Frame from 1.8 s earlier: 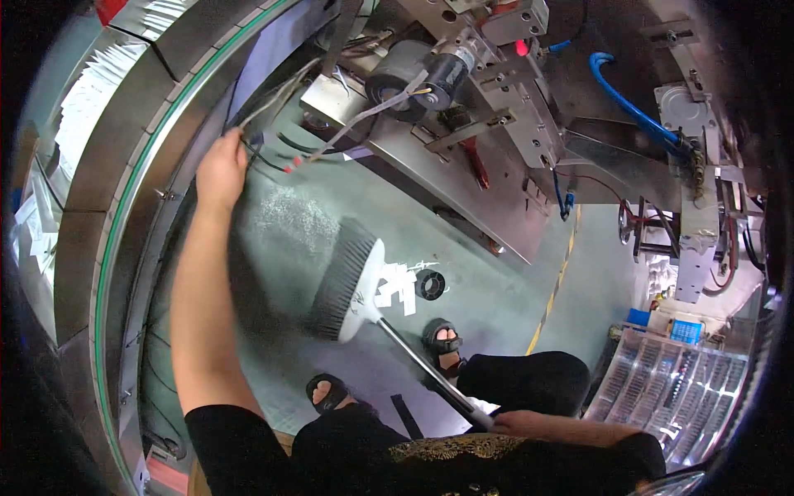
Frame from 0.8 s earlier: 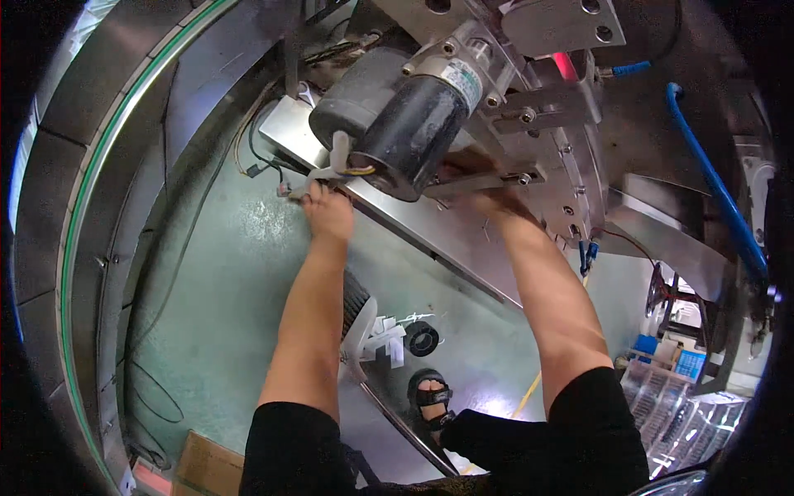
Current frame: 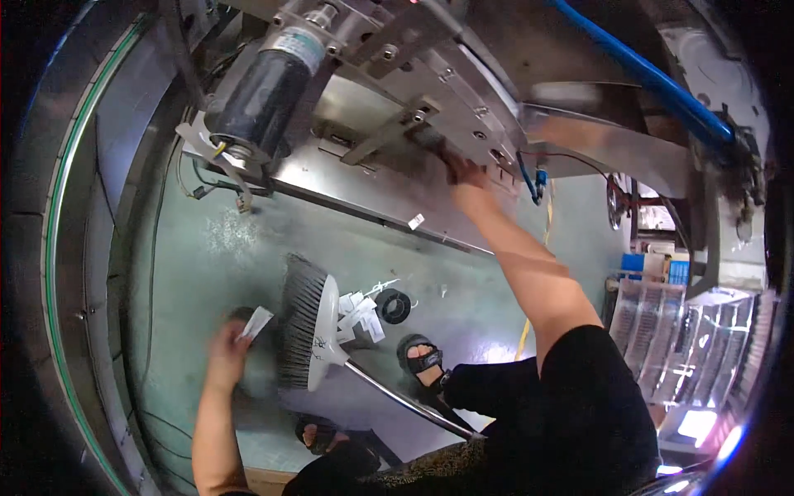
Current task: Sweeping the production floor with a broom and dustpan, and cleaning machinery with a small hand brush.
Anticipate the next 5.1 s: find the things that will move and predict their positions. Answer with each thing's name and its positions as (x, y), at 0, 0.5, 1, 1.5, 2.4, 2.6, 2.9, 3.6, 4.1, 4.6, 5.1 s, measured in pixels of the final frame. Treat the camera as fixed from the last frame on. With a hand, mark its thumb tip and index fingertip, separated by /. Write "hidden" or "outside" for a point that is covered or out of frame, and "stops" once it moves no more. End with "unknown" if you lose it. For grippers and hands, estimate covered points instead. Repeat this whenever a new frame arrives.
red-handled hand brush: (439, 150) (469, 176) (481, 235) (492, 263) (512, 192) (477, 250) (431, 177) (282, 168) (306, 189) (272, 184) (270, 161)
small white paper packet: (256, 324) (244, 372) (248, 385) (249, 389) (247, 401) (250, 392) (238, 307) (233, 201) (234, 223) (296, 198) (208, 220)
gray and black cable bundle: (239, 192) (239, 192) (239, 192) (239, 192) (239, 192) (239, 192) (239, 192) (195, 166) (215, 178) (267, 181) (209, 179)
left hand: (248, 340)/(244, 323) (257, 379)/(250, 361) (262, 387)/(255, 370) (264, 386)/(259, 374) (264, 396)/(257, 377) (267, 385)/(260, 370) (252, 303)/(242, 283) (241, 210)/(218, 173) (236, 232)/(211, 196) (305, 208)/(281, 194) (222, 220)/(218, 214)
right hand: (455, 183)/(455, 173) (474, 195)/(474, 188) (505, 244)/(499, 241) (512, 271)/(510, 260) (524, 215)/(524, 209) (498, 264)/(496, 252) (448, 202)/(451, 187) (326, 185)/(322, 155) (355, 193)/(351, 164) (325, 186)/(326, 157) (314, 172)/(315, 158)

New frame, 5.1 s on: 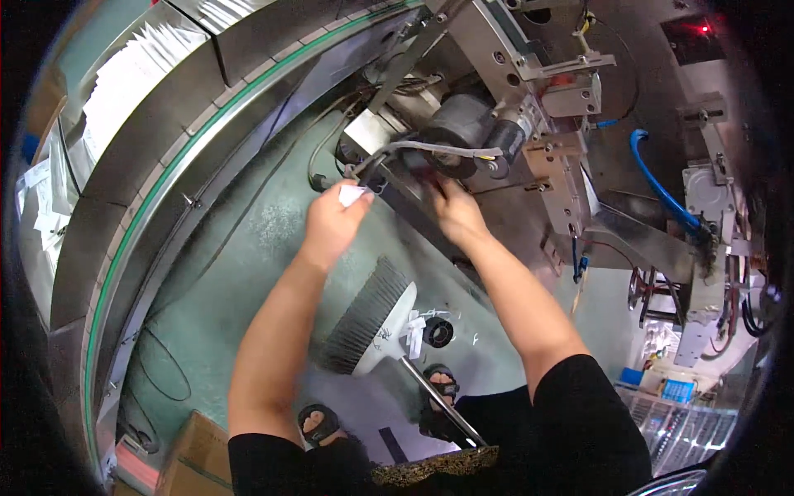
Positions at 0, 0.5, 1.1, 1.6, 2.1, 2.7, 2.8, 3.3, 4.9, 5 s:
red-handled hand brush: (427, 176) (435, 230) (482, 232) (498, 200) (526, 209) (545, 246) (531, 259) (490, 339) (513, 224) (512, 221)
small white paper packet: (352, 195) (353, 197) (359, 206) (358, 210) (353, 211) (352, 217) (350, 223) (300, 270) hidden hidden
gray and black cable bundle: (366, 165) (371, 169) (383, 173) (385, 174) (384, 175) (384, 179) (382, 181) (389, 187) stops
left hand: (370, 200)/(363, 194) (371, 205)/(365, 201) (378, 221)/(370, 213) (377, 224)/(368, 215) (376, 226)/(367, 214) (372, 230)/(367, 213) (371, 237)/(366, 214) (317, 283)/(312, 273) (420, 415)/(452, 394) (426, 417)/(459, 398)
right hand: (440, 199)/(440, 189) (450, 250)/(454, 241) (496, 271)/(498, 256) (507, 213)/(506, 205) (527, 236)/(527, 228) (547, 264)/(549, 262) (538, 281)/(538, 279) (513, 333)/(511, 321) (518, 256)/(532, 236) (516, 256)/(528, 238)

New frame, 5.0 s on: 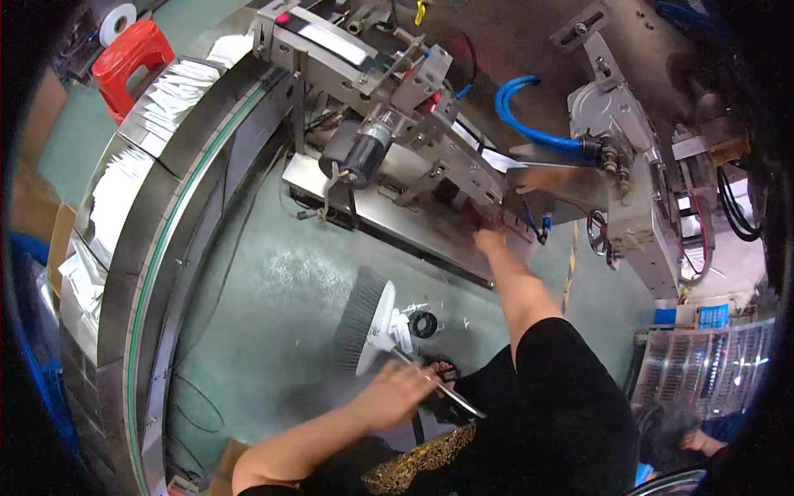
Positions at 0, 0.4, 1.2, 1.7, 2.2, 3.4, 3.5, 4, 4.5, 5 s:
broom with white head and metal handle: (390, 346) (382, 352) (408, 444) (449, 490) outside (496, 477) (489, 489) outside (483, 494) (502, 491)
red-handled hand brush: (465, 205) (506, 272) (768, 279) hidden hidden hidden hidden hidden (745, 272) hidden
left hand: (406, 399)/(431, 376) (454, 404)/(461, 395) outside outside/(620, 490) outside/(622, 495) (651, 494)/(652, 485) outside/(647, 490) outside outside outside/(653, 488)
right hand: (478, 236)/(486, 216) (517, 291)/(519, 276) unknown

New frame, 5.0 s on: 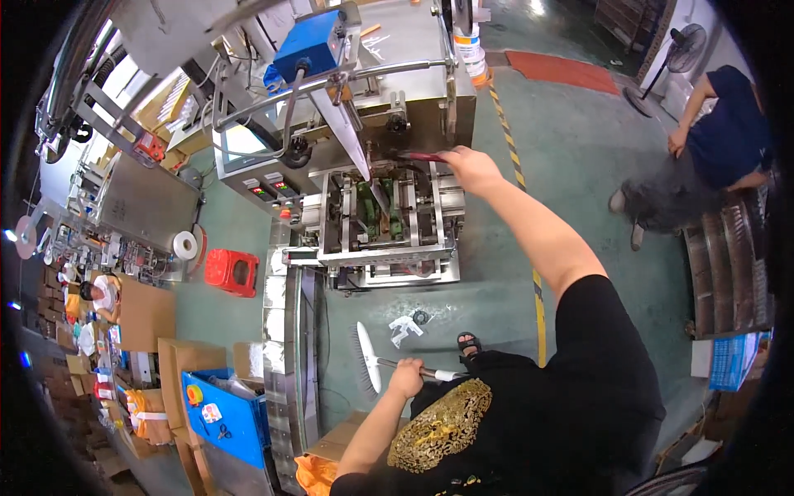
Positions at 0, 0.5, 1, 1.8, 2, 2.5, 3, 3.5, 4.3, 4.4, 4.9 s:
red-handled hand brush: (419, 157) (400, 157) (504, 170) (421, 156) (513, 168) (398, 151) (388, 142) (433, 148) (511, 190) (503, 191) (485, 177)
right hand: (457, 165)/(445, 154) (430, 161)/(419, 154) (534, 190)/(527, 178) (445, 166)/(440, 156) (520, 186)/(519, 174) (432, 158)/(422, 147) (413, 159)/(407, 146) (455, 170)/(455, 157) (515, 208)/(516, 196) (523, 210)/(523, 197) (519, 194)/(515, 182)

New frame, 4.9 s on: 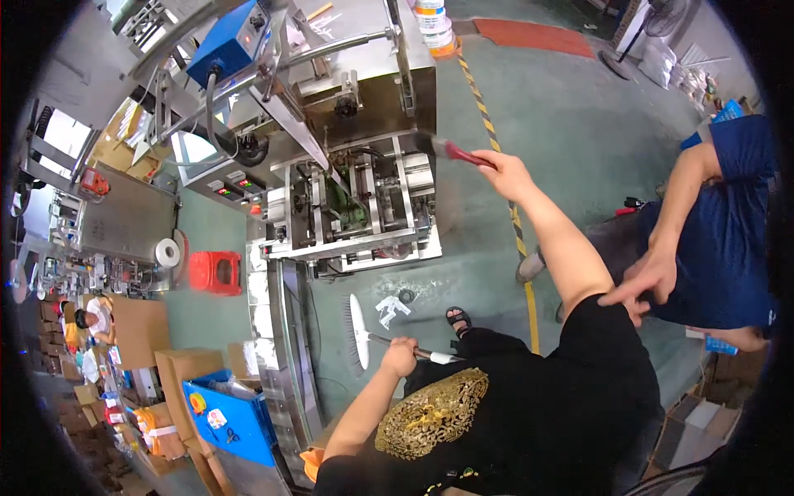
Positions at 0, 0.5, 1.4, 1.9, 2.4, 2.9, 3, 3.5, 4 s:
broom with white head and metal handle: (368, 336) (387, 321) (374, 333) (365, 346) (354, 360) (356, 352) (359, 348) (375, 318) (448, 276)
red-handled hand brush: (454, 151) (503, 223) (491, 272) (470, 297) (428, 300) (394, 283) (384, 263) (361, 261) (361, 261)
left hand: (413, 355)/(415, 348) (419, 336)/(419, 335) (421, 352)/(423, 350) (414, 359)/(415, 356) (399, 367)/(398, 363) (396, 355)/(396, 352) (397, 351)/(398, 348) (411, 324)/(412, 321) (373, 286)/(369, 285)
right hand: (492, 166)/(486, 154) (518, 237)/(516, 234) (517, 284)/(515, 273) (498, 294)/(497, 288) (446, 301)/(448, 294) (405, 286)/(408, 284) (396, 271)/(401, 270) (444, 341)/(444, 329) (505, 313)/(509, 307)

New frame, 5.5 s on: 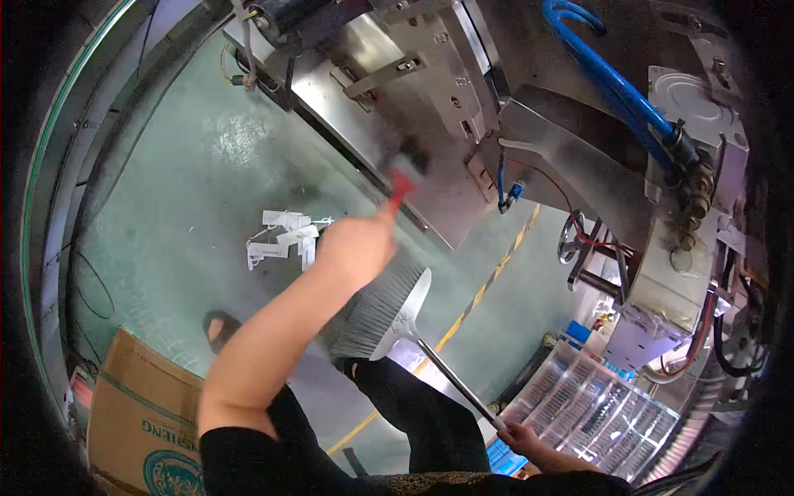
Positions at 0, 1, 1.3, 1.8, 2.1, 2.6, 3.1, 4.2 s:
broom with white head and metal handle: (411, 332) (437, 174) (443, 274) (415, 329) (366, 287) (287, 240) (376, 333) (557, 358)
red-handled hand brush: (402, 181) (258, 253) (275, 234) (410, 129) (411, 139) (411, 139) (411, 139) hidden
black plastic ring: (332, 243) (332, 243) (332, 243) (332, 243) (332, 243) (332, 243) (369, 316) (376, 304)
pile of white paper scraps: (285, 238) (285, 238) (285, 238) (285, 238) (285, 238) (285, 238) (331, 330) (331, 311)
left hand: (390, 238)/(387, 217) (270, 313)/(254, 284) (286, 305)/(269, 273) (418, 223)/(389, 187) (273, 386)/(261, 372) (354, 470)/(344, 461) outside/(351, 490) outside
right hand: (500, 435)/(504, 428) (531, 333)/(524, 340) (512, 406)/(505, 413) (497, 438)/(496, 435) (483, 423)/(477, 405) (444, 348)/(435, 318) (469, 412)/(468, 395) (518, 450)/(516, 435)

